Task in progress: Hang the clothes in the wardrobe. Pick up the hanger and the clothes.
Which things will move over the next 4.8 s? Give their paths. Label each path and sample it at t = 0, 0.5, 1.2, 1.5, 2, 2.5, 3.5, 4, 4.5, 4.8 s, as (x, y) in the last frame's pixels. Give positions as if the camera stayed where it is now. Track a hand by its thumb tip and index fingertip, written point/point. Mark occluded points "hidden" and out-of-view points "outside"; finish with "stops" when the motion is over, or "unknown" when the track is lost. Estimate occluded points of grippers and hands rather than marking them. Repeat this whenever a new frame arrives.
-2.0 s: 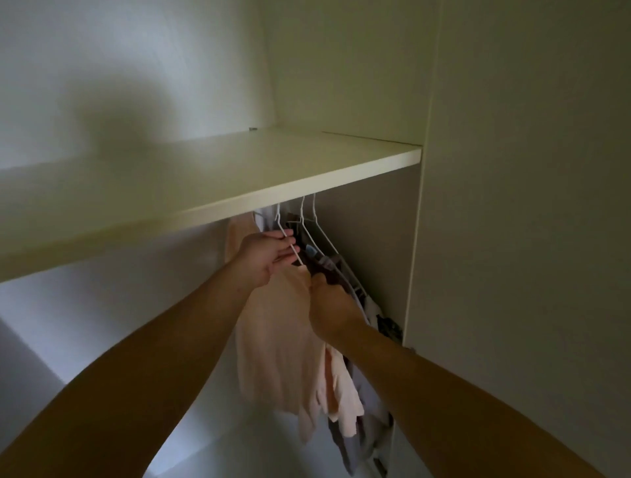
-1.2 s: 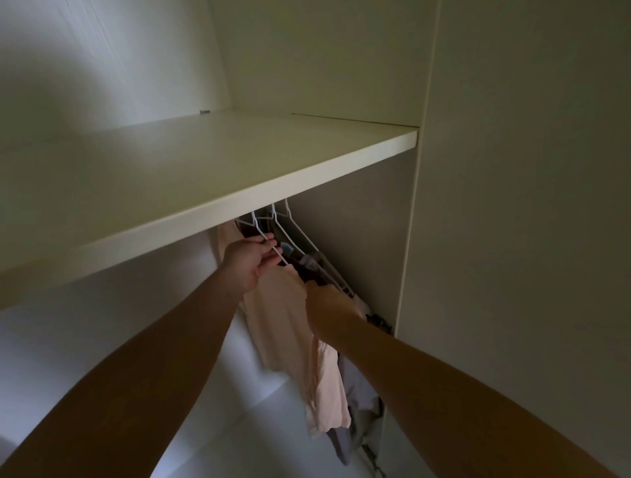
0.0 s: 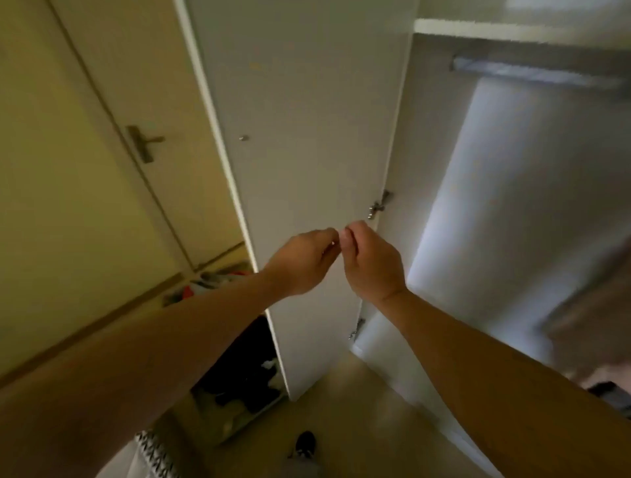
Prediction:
white wire hanger: hidden hidden outside outside outside (163, 324) (211, 325) (211, 335) (207, 323) (186, 297)
black sweatshirt with colorful patterned sleeve: (242, 360) (242, 360) (242, 360) (242, 360) (242, 360) (242, 360) (248, 344) (254, 346) (246, 336) (230, 317)
left hand: (339, 243)/(334, 252) (79, 366)/(85, 372) outside outside outside (157, 341)/(165, 342) (211, 338)/(214, 342) (214, 347)/(216, 354) (216, 338)/(213, 344) (194, 319)/(190, 322)
right hand: (343, 228)/(344, 242) (90, 324)/(108, 329) (82, 466)/(73, 476) outside (63, 453)/(61, 459) (200, 333)/(203, 323) (251, 330)/(256, 330) (259, 337)/(271, 344) (252, 317)/(258, 323) (234, 276)/(238, 278)

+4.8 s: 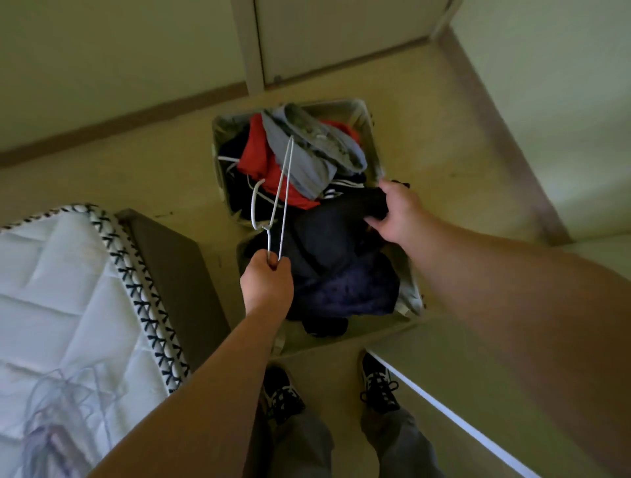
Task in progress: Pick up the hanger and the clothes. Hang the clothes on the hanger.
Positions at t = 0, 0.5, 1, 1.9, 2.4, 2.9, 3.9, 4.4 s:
white wire hanger: (277, 212) (200, 106) hidden hidden hidden hidden hidden hidden
black sweatshirt with colorful patterned sleeve: (325, 237) (355, 173) hidden hidden hidden hidden hidden hidden
left hand: (282, 259)/(277, 271) (230, 236)/(208, 261) unknown
right hand: (376, 181)/(377, 186) outside unknown

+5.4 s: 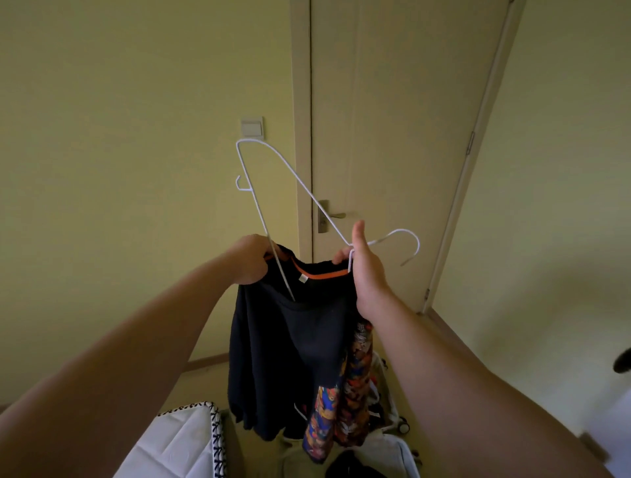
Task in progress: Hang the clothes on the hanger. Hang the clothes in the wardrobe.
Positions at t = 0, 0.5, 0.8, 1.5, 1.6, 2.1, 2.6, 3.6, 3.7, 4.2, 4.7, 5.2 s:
white wire hanger: (306, 237) (328, 274) (345, 286) (301, 254) (300, 250) (287, 242) (280, 254) (236, 279) (236, 303) hidden hidden hidden
black sweatshirt with colorful patterned sleeve: (301, 350) (306, 352) (299, 361) (289, 353) (289, 351) (287, 342) (280, 355) (239, 412) (237, 453) hidden hidden hidden
left hand: (254, 257)/(287, 257) (227, 266)/(252, 267) (217, 268)/(255, 270) (260, 251)/(265, 251) (256, 247)/(256, 257) (255, 234)/(247, 250) (247, 252)/(254, 255) (217, 254)/(245, 233) (212, 261)/(243, 237) (245, 379)/(314, 337) outside unknown
right hand: (356, 219)/(335, 261) (364, 269)/(370, 286) (357, 272)/(364, 278) (334, 254)/(342, 255) (339, 252)/(348, 267) (324, 243)/(329, 252) (309, 255)/(323, 259) (307, 279)/(298, 267) (313, 296)/(305, 290) outside/(503, 416) outside unknown

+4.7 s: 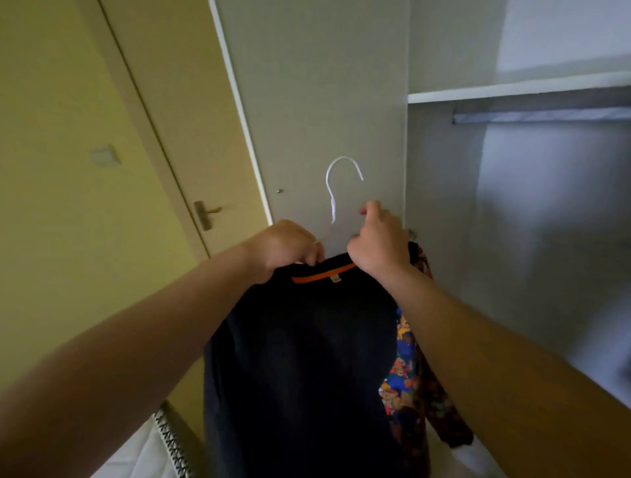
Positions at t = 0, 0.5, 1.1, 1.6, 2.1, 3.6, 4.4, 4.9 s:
white wire hanger: (333, 241) (541, 219) outside outside outside outside hidden hidden
black sweatshirt with colorful patterned sleeve: (315, 375) (472, 327) outside outside outside outside hidden hidden
left hand: (311, 263)/(321, 261) (508, 235)/(514, 241) outside outside outside (436, 238)/(444, 238) (150, 402)/(155, 406) outside
right hand: (359, 238)/(362, 212) (538, 234)/(543, 227) outside outside outside (472, 219)/(468, 232) (131, 366)/(144, 371) outside

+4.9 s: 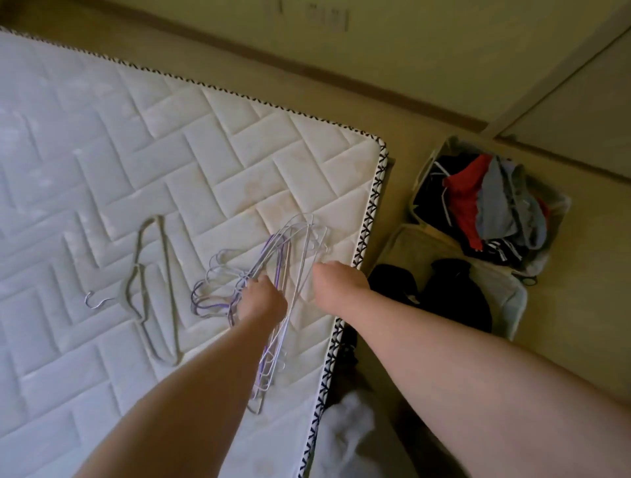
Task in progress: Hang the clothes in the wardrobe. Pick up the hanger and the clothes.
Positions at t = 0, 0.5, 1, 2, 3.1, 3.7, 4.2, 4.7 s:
off-white wire hanger: (279, 286) (275, 289) (280, 288) (298, 261) (263, 277) (312, 244) (427, 267) (428, 268)
left hand: (276, 292)/(266, 284) (236, 309)/(240, 293) (263, 294)/(269, 288) (278, 246)/(274, 233) (219, 266)/(227, 266) (286, 226)/(297, 235) (427, 257)/(434, 254) (421, 272)/(428, 275)
right hand: (331, 282)/(321, 278) (301, 301)/(297, 300) (309, 298)/(306, 286) (323, 283)/(312, 263) (309, 271)/(317, 263) (334, 247)/(319, 261) (427, 284)/(417, 286) (432, 331)/(433, 321)

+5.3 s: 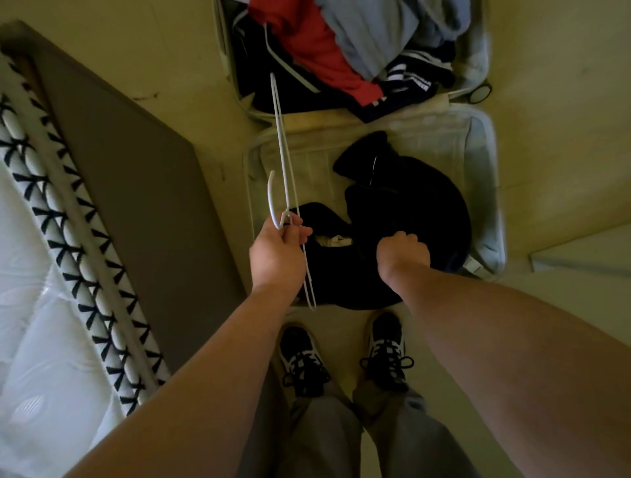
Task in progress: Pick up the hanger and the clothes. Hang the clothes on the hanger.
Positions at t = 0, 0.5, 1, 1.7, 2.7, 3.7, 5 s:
off-white wire hanger: (292, 207) (184, 128) hidden hidden hidden hidden hidden
navy velvet garment: (389, 227) (413, 221) hidden hidden hidden hidden hidden
left hand: (287, 224)/(299, 221) (164, 180)/(213, 180) unknown
right hand: (390, 262)/(390, 245) (564, 107)/(583, 149) unknown

